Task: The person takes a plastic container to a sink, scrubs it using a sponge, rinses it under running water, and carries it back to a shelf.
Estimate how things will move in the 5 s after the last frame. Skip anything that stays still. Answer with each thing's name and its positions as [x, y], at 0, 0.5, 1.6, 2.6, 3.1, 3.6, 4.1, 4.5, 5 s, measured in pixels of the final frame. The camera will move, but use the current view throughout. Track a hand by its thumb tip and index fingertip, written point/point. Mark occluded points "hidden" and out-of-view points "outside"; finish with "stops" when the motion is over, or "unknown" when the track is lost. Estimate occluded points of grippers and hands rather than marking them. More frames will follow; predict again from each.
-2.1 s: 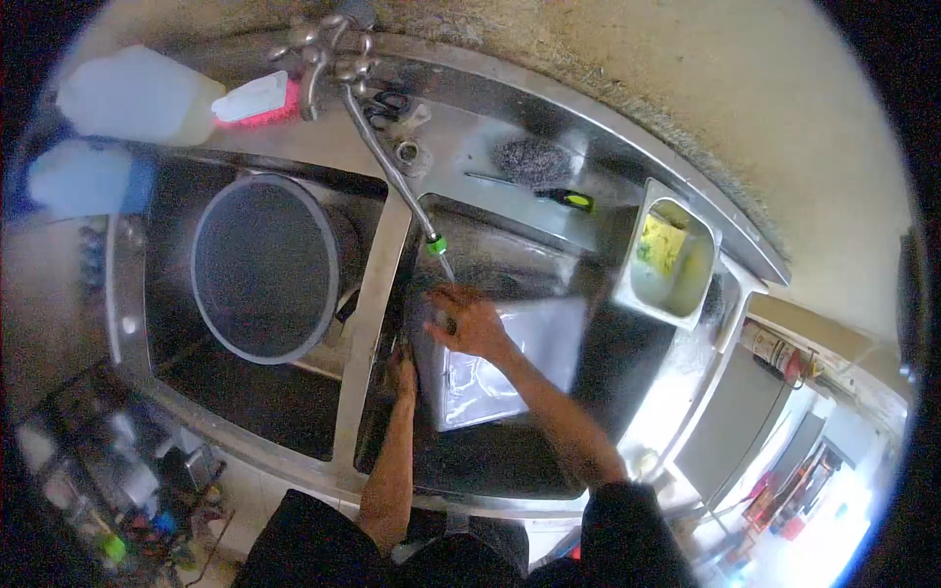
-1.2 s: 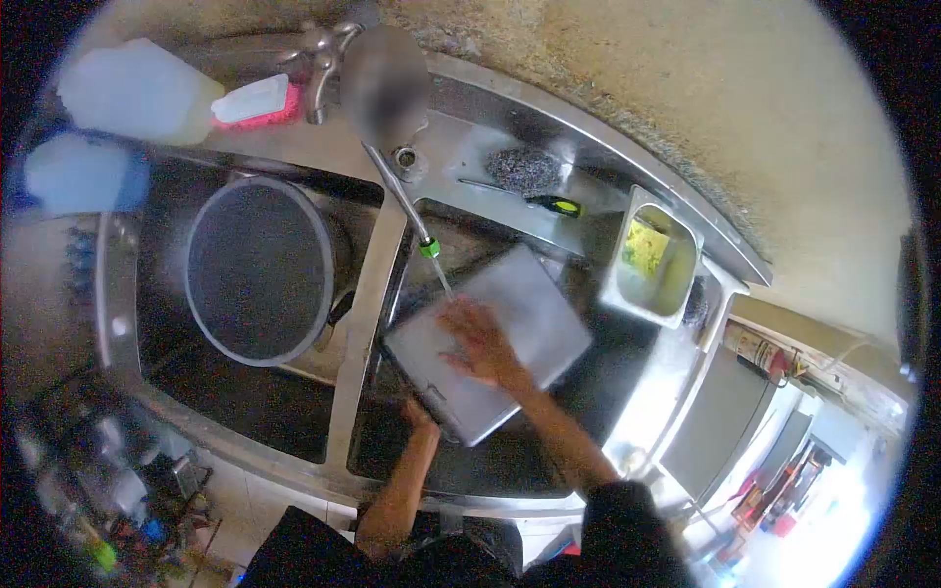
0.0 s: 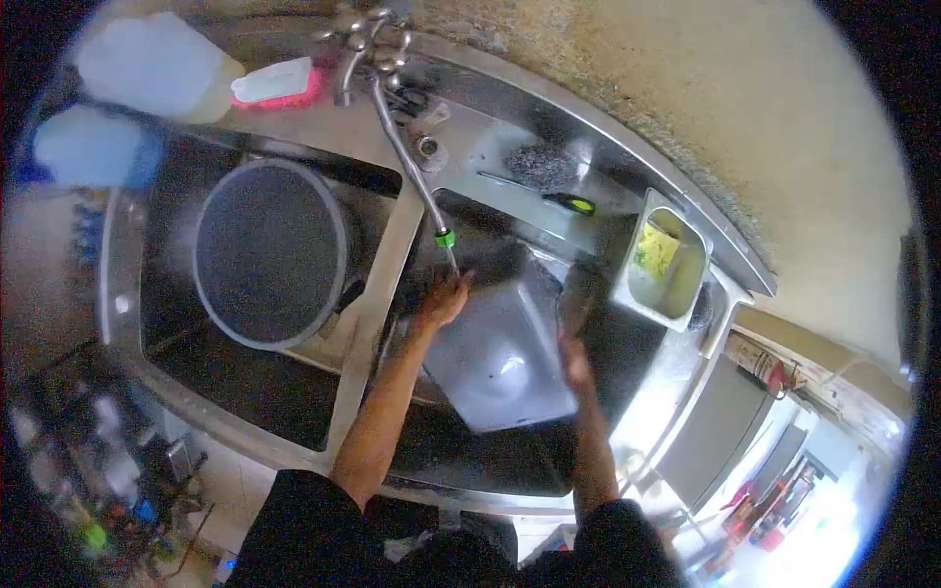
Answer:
gray plastic tub: [498, 345] [497, 345] [473, 349] [507, 385] [484, 380] [513, 366] [504, 377] [534, 386] [519, 366]
left hand: [470, 279]/[461, 262] [421, 294]/[416, 283] [438, 385]/[454, 383] [437, 424]/[430, 428] [463, 478]/[447, 458] [436, 361]/[409, 338] [419, 365]/[411, 326] [500, 316]/[486, 291] [467, 284]/[452, 263]
right hand: [564, 335]/[554, 330] [520, 297]/[522, 286] [463, 286]/[483, 250] [606, 337]/[579, 334] [592, 330]/[576, 329] [579, 419]/[609, 406] [604, 372]/[606, 360] [555, 438]/[577, 426] [547, 444]/[562, 433]

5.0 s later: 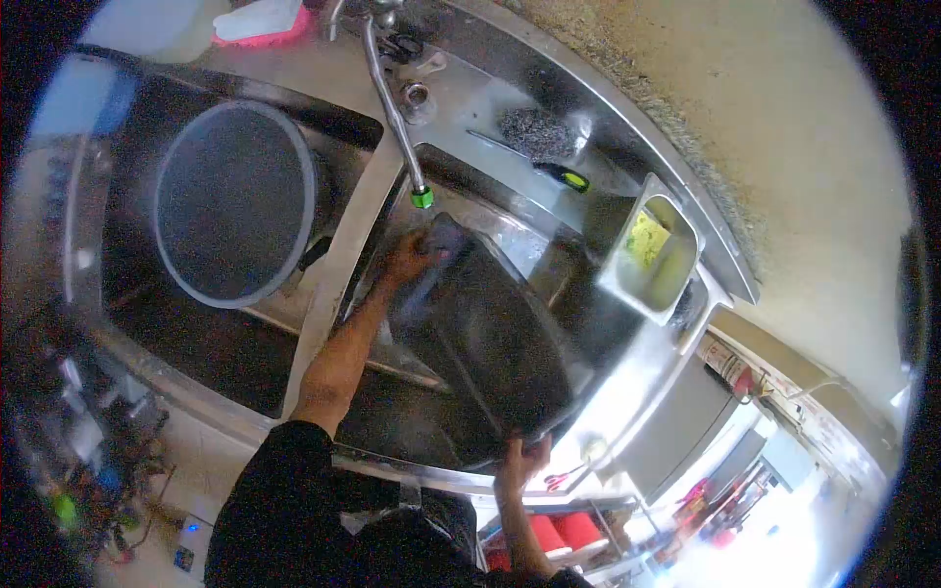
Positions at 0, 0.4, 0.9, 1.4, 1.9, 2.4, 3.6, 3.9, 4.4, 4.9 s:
gray plastic tub: [488, 341] [498, 340] [499, 306] [473, 296] [505, 317] [509, 328] [444, 334] [449, 336] [445, 368] [426, 371]
left hand: [440, 249]/[426, 226] [443, 288]/[430, 271] [422, 255]/[406, 254] [393, 290]/[387, 300] [427, 267]/[406, 250] [441, 260]/[425, 236] [399, 393]/[386, 373] [408, 404]/[390, 377] [442, 451]/[426, 444] [414, 465]/[404, 455]
right hand: [513, 428]/[529, 417] [518, 443]/[537, 438] [541, 389]/[555, 388] [564, 310]/[573, 305] [536, 407]/[542, 401] [526, 433]/[541, 433] [463, 293]/[474, 277] [517, 323]/[525, 300] [482, 281]/[493, 275] [461, 270]/[472, 255]

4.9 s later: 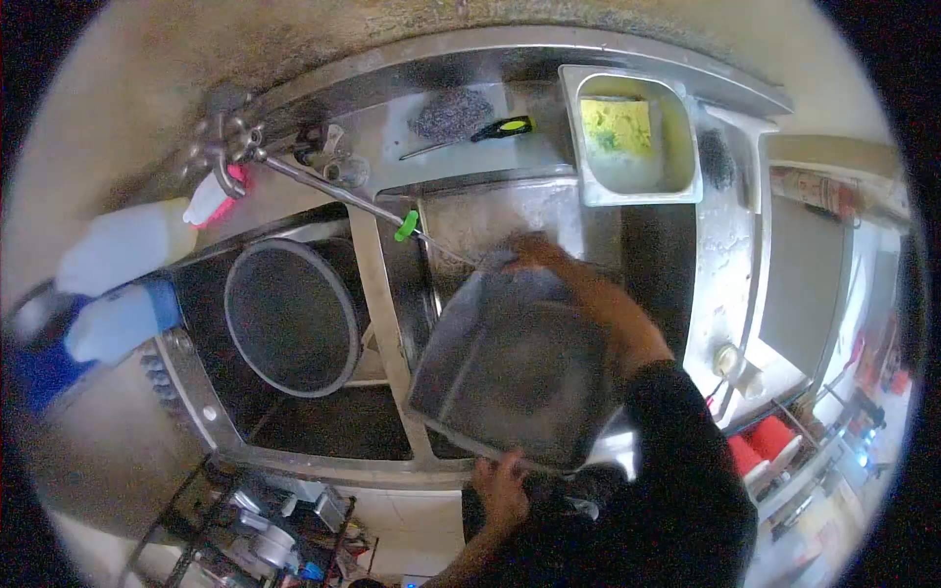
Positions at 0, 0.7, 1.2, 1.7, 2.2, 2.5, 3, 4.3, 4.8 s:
gray plastic tub: [515, 363] [571, 322] [546, 305] [542, 311] [498, 342] [481, 348] [477, 440] outside outside
left hand: [519, 455]/[510, 450] [480, 299]/[466, 290] [496, 251]/[476, 241] [435, 276]/[427, 273] [423, 310]/[452, 299] [495, 349]/[515, 330] [580, 570]/[567, 524] outside outside
right hand: [513, 255]/[517, 236] [659, 312]/[671, 278] [565, 438]/[559, 423] [564, 430]/[539, 418] [528, 415]/[546, 382] [567, 423]/[600, 375] [550, 550]/[580, 538] outside outside

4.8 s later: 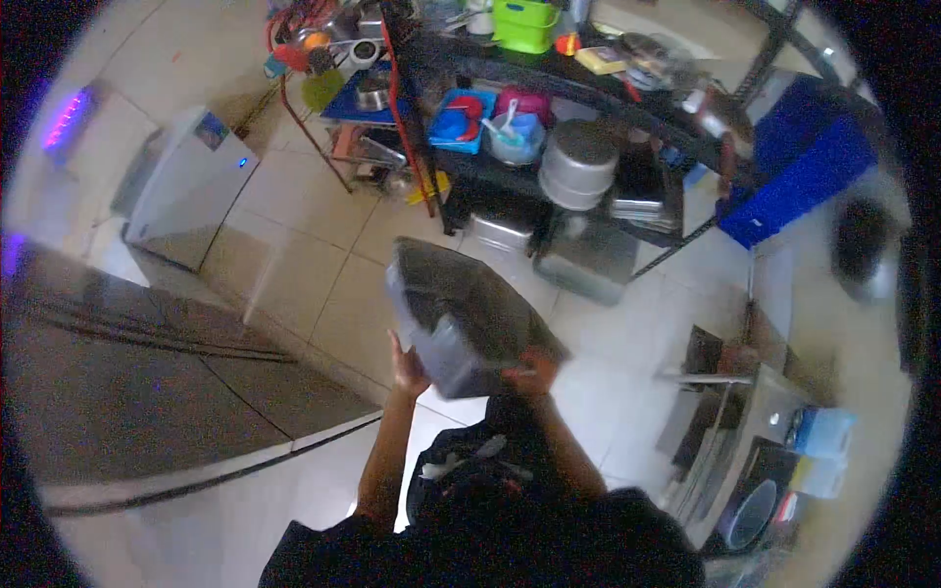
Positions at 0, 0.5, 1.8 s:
gray plastic tub: [470, 319] [407, 219] [386, 191]
left hand: [392, 332]/[415, 324] [333, 232]/[350, 226] [312, 262]/[318, 268]
right hand: [510, 363]/[526, 352] [434, 234]/[443, 224] [376, 215]/[380, 216]

